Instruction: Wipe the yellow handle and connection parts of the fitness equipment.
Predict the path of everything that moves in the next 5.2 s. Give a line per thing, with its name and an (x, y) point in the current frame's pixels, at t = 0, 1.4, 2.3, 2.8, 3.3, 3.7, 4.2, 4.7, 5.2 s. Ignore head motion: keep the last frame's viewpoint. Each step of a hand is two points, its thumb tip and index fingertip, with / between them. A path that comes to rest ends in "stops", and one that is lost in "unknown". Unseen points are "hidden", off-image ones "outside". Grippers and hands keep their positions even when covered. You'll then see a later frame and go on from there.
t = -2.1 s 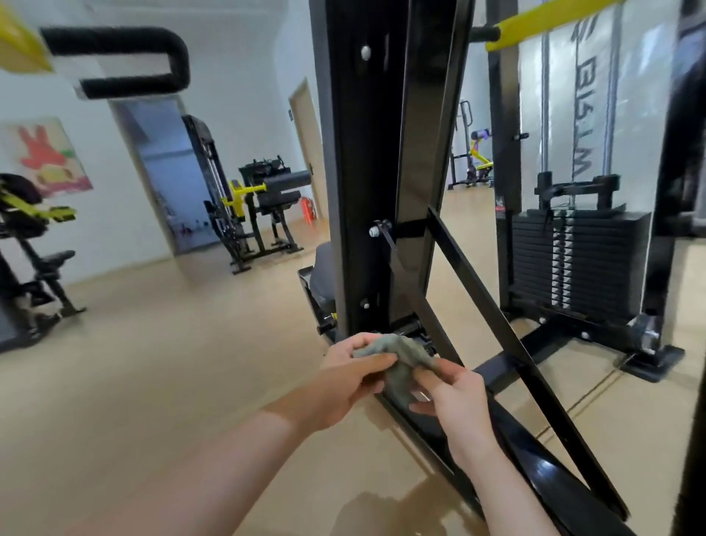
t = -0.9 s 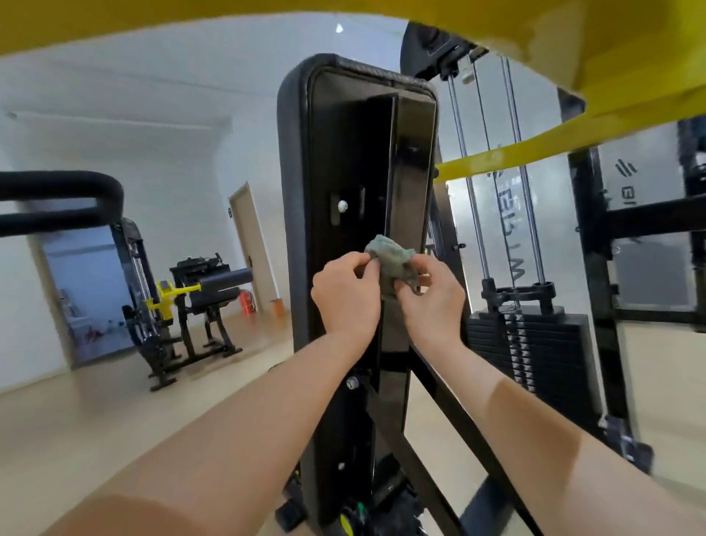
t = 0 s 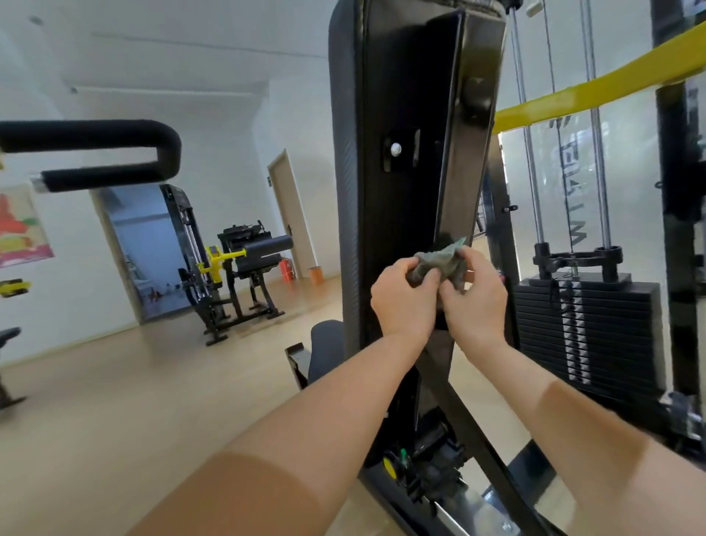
small grey-green cloth: (440, 263) outside outside hidden outside outside hidden outside hidden
left hand: (432, 267)/(424, 256) outside outside unknown
right hand: (445, 279)/(449, 249) outside outside unknown

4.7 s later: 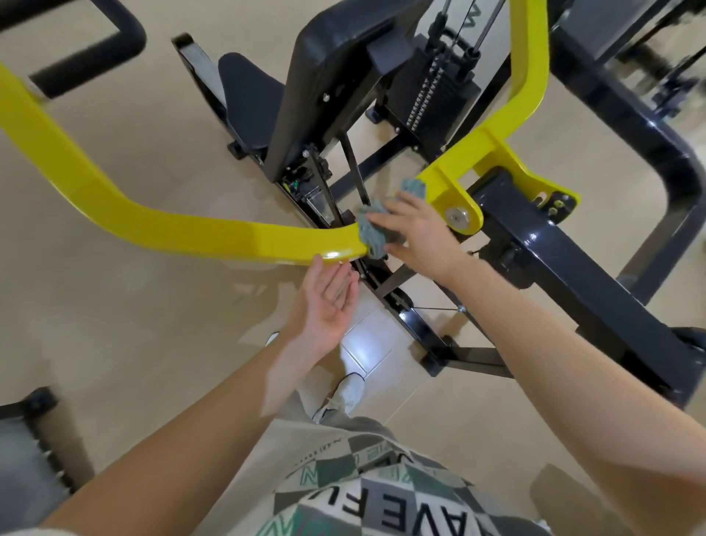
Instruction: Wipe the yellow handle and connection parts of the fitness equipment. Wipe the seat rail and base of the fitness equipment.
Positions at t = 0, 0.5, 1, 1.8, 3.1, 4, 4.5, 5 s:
small grey-green cloth: (381, 224) (362, 232) (391, 254) (373, 316) (351, 326) (376, 377) (376, 384) (361, 259)
left hand: (325, 255)/(345, 265) (328, 234)/(332, 237) (400, 217)/(396, 199) (348, 337)/(353, 332) (339, 331)/(341, 329) (357, 384)/(363, 373) (364, 378)/(356, 371) (349, 213)/(353, 219)
right hand: (387, 253)/(373, 214) (363, 269)/(360, 219) (415, 251)/(415, 235) (392, 352)/(391, 344) (349, 354)/(350, 349) (393, 381)/(391, 369) (410, 375)/(410, 364) (416, 244)/(409, 243)

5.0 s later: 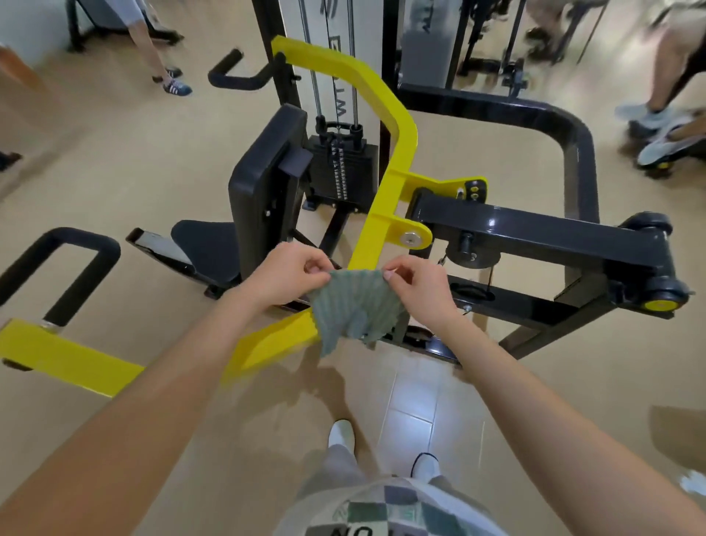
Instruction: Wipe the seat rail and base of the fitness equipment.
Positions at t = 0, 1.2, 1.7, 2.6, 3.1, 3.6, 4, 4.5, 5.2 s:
small grey-green cloth: (355, 306) (367, 256) (357, 273) (295, 334) (214, 371) (90, 374) (33, 355) (17, 356) (29, 356)
left hand: (327, 278)/(332, 280) (367, 243)/(364, 221) (361, 261)/(364, 239) (272, 335)/(278, 317) (215, 382)/(193, 364) (77, 389)/(74, 369) (4, 358)/(6, 346) outside (6, 354)/(39, 349)
right hand: (389, 272)/(383, 274) (371, 248)/(387, 226) (362, 272)/(379, 245) (313, 351)/(313, 315) (231, 386)/(236, 348) (112, 396)/(110, 357) (53, 381)/(44, 341) (27, 374)/(32, 328) (35, 363)/(24, 333)

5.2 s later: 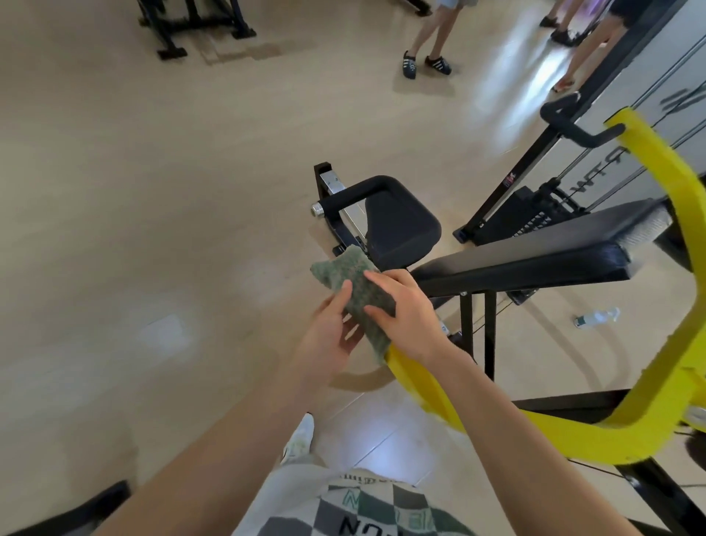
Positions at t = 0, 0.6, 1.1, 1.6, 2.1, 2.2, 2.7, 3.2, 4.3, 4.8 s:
small grey-green cloth: (360, 293) (406, 361) (457, 409) (553, 436) (617, 456) (618, 457) (626, 440) (666, 410) (705, 342) (680, 359)
left hand: (350, 282)/(358, 287) (411, 364)/(409, 362) (445, 437)/(440, 430) (530, 455)/(546, 423) (602, 455)/(601, 439) (606, 447)/(611, 439) (645, 443)/(649, 428) (681, 403)/(680, 388) outside (669, 364)/(678, 360)
right hand: (366, 305)/(367, 271) (429, 390)/(432, 345) (488, 442)/(499, 405) (567, 458)/(581, 425) (643, 480)/(647, 469) (636, 484)/(617, 473) (651, 446)/(638, 437) (677, 412)/(689, 419) outside (693, 364)/(686, 351)

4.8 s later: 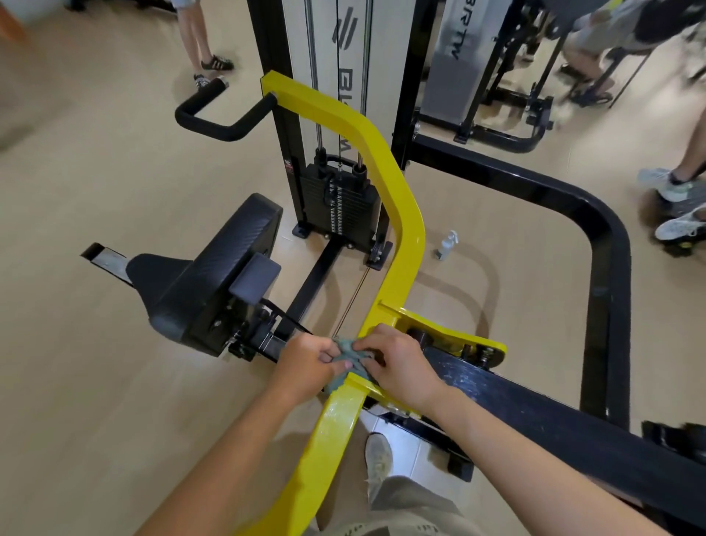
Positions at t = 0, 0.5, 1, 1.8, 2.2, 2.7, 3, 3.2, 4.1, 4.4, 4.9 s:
small grey-green cloth: (350, 360) (395, 293) (399, 286) (401, 207) (379, 161) (341, 121) (309, 105) (299, 100) (356, 131) (379, 153) (403, 210)
left hand: (348, 369)/(340, 368) (383, 284)/(376, 263) (396, 283)/(390, 268) (396, 189)/(387, 191) (372, 144)/(363, 148) (330, 111)/(325, 117) (297, 101)/(292, 110) (286, 98)/(284, 105) (355, 134)/(349, 139) (376, 150)/(362, 151) (397, 220)/(385, 207)
right hand: (363, 359)/(354, 348) (412, 286)/(418, 265) (404, 292)/(413, 264) (402, 197)/(402, 181) (377, 152)/(377, 140) (340, 115)/(339, 104) (307, 101)/(301, 88) (294, 95)/(281, 77) (361, 128)/(352, 107) (386, 157)/(381, 135) (409, 217)/(411, 193)

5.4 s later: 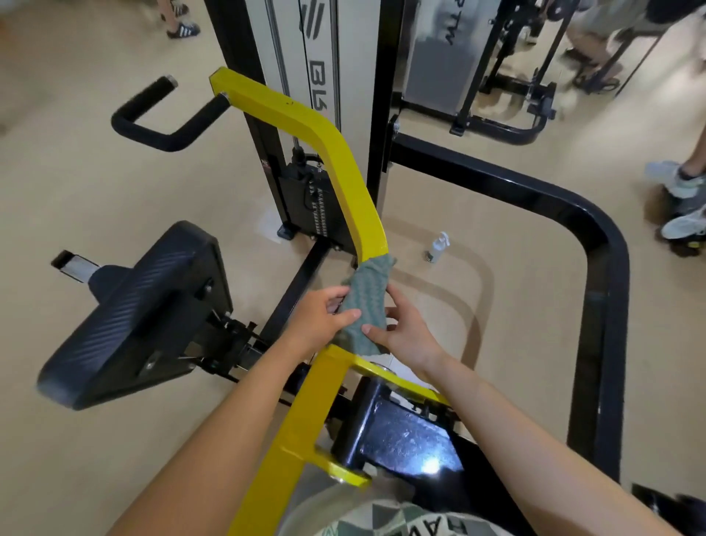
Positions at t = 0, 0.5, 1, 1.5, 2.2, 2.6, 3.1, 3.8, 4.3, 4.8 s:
small grey-green cloth: (366, 305) (341, 328) (292, 412) (238, 534) outside outside (304, 514) outside (275, 502) outside
left hand: (354, 317)/(354, 293) (323, 373)/(326, 361) (269, 453)/(273, 443) outside outside outside outside outside outside outside
right hand: (363, 328)/(377, 283) (344, 342)/(339, 323) (301, 412)/(293, 408) outside outside outside (314, 515)/(311, 496) outside outside/(275, 527) outside

